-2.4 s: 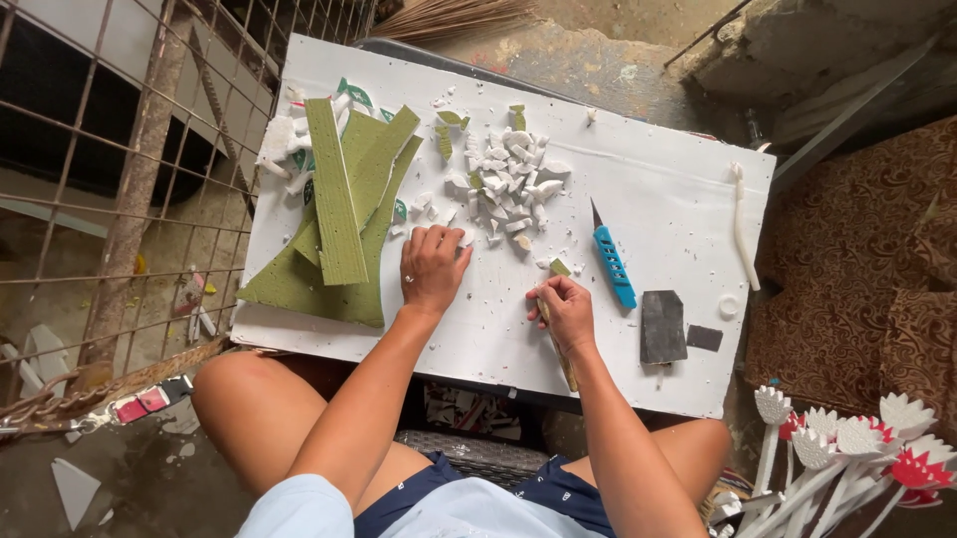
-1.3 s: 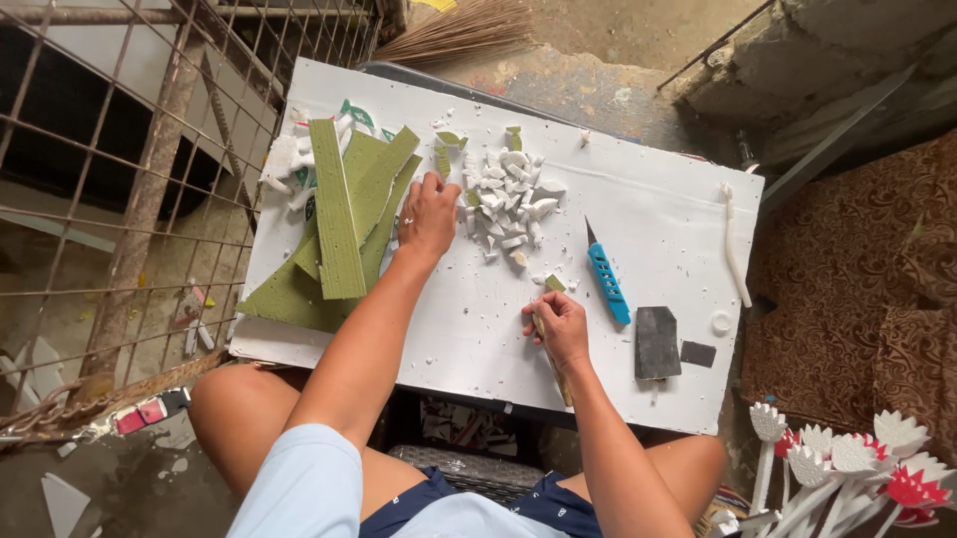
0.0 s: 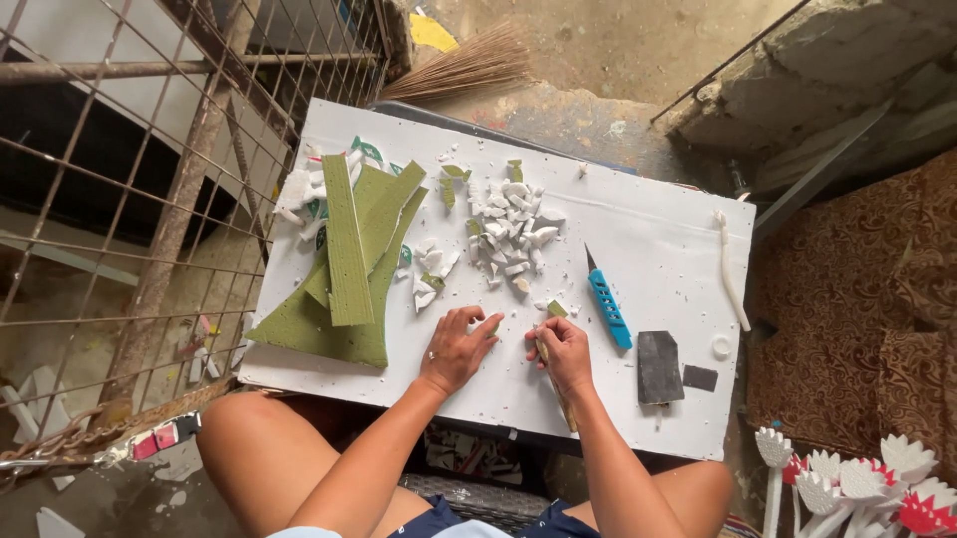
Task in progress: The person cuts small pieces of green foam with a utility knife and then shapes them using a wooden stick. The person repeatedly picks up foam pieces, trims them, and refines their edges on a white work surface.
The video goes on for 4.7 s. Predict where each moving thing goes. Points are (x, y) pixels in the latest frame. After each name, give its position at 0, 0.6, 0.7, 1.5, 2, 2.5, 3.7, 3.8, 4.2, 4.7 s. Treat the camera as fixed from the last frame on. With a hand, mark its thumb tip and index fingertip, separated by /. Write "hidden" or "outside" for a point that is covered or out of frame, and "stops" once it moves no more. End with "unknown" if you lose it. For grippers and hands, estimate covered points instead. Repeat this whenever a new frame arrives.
wooden stick: (556, 387) (557, 382) (553, 383) hidden hidden (535, 375) stops
right hand: (538, 331)/(536, 334) (537, 330)/(537, 332) (532, 328)/(532, 331) (504, 313)/(504, 316) stops

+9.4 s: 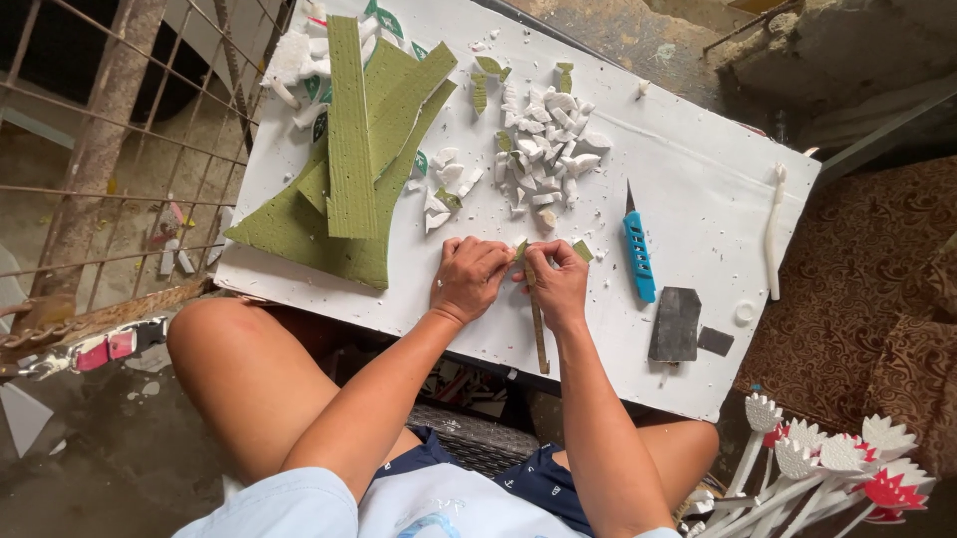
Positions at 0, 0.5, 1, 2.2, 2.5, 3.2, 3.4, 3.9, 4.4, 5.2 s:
wooden stick: (537, 318) (545, 323) (545, 325) (548, 322) (549, 323) (549, 318) (551, 322) (558, 322) (565, 321) (548, 335)
left hand: (512, 261)/(508, 266) (511, 261)/(509, 268) (512, 262)/(508, 267) (512, 261)/(509, 268) (512, 263)/(509, 268) (514, 261)/(510, 265) (513, 262)/(509, 267) (514, 267)/(513, 264) (512, 262)/(514, 245) (513, 260)/(510, 244)
right hand: (528, 250)/(527, 254) (527, 255)/(527, 260) (526, 257)/(526, 263) (527, 254)/(526, 258) (525, 258)/(525, 261) (530, 249)/(528, 251) (527, 254)/(526, 256) (528, 262)/(525, 261) (550, 259)/(548, 262) (535, 269)/(533, 274)

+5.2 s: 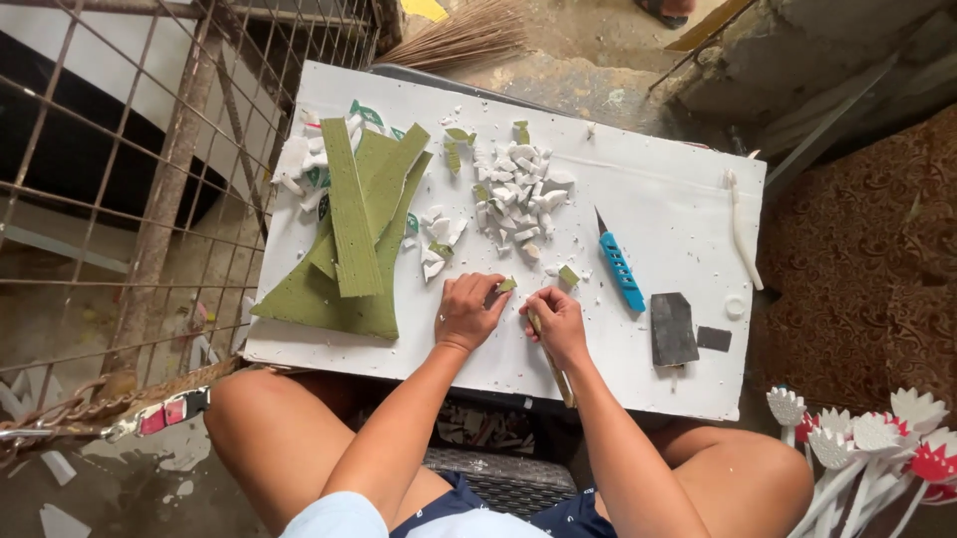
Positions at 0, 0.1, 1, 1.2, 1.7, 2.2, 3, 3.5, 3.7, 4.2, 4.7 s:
wooden stick: (552, 357) (550, 357) (549, 371) (547, 469) (524, 471) (519, 468) (538, 344) (539, 345) (530, 339) (536, 343) (539, 345)
right hand: (529, 298)/(528, 304) (528, 298)/(527, 305) (538, 303)/(535, 309) (529, 399)/(523, 405) (526, 403)/(526, 412) (524, 404)/(521, 411) (527, 282)/(528, 286) (523, 284)/(522, 289) stops

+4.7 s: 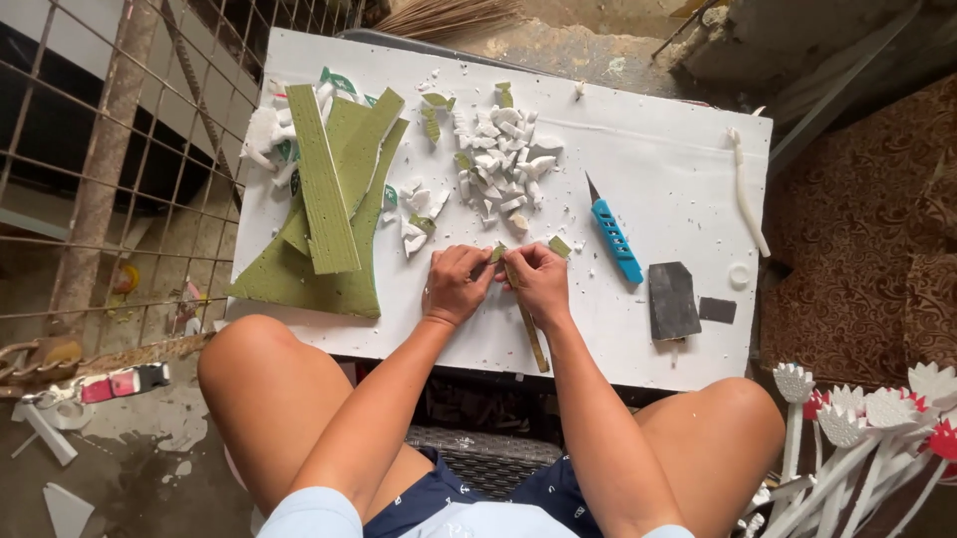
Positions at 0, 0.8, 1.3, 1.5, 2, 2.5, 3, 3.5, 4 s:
wooden stick: (528, 320) (527, 319) (519, 320) (517, 319) (518, 319) (517, 319) (513, 319) (539, 320) (551, 321)
small green and white foam leaf piece: (496, 254) (497, 256) (494, 256) (495, 254) (494, 255) (493, 254) (492, 255) (515, 235) (519, 230)
left hand: (494, 264)/(491, 260) (494, 266)/(490, 262) (491, 264)/(487, 264) (491, 264)/(489, 264) (490, 265)/(487, 265) (489, 264)/(488, 263) (491, 266)/(489, 259) (509, 239)/(507, 233) (513, 235)/(522, 209)
right hand: (503, 252)/(504, 258) (504, 254)/(503, 258) (503, 253)/(502, 259) (503, 253)/(500, 258) (501, 254)/(500, 260) (500, 254)/(499, 259) (500, 254)/(501, 259) (521, 239)/(518, 241) (529, 233)/(524, 233)

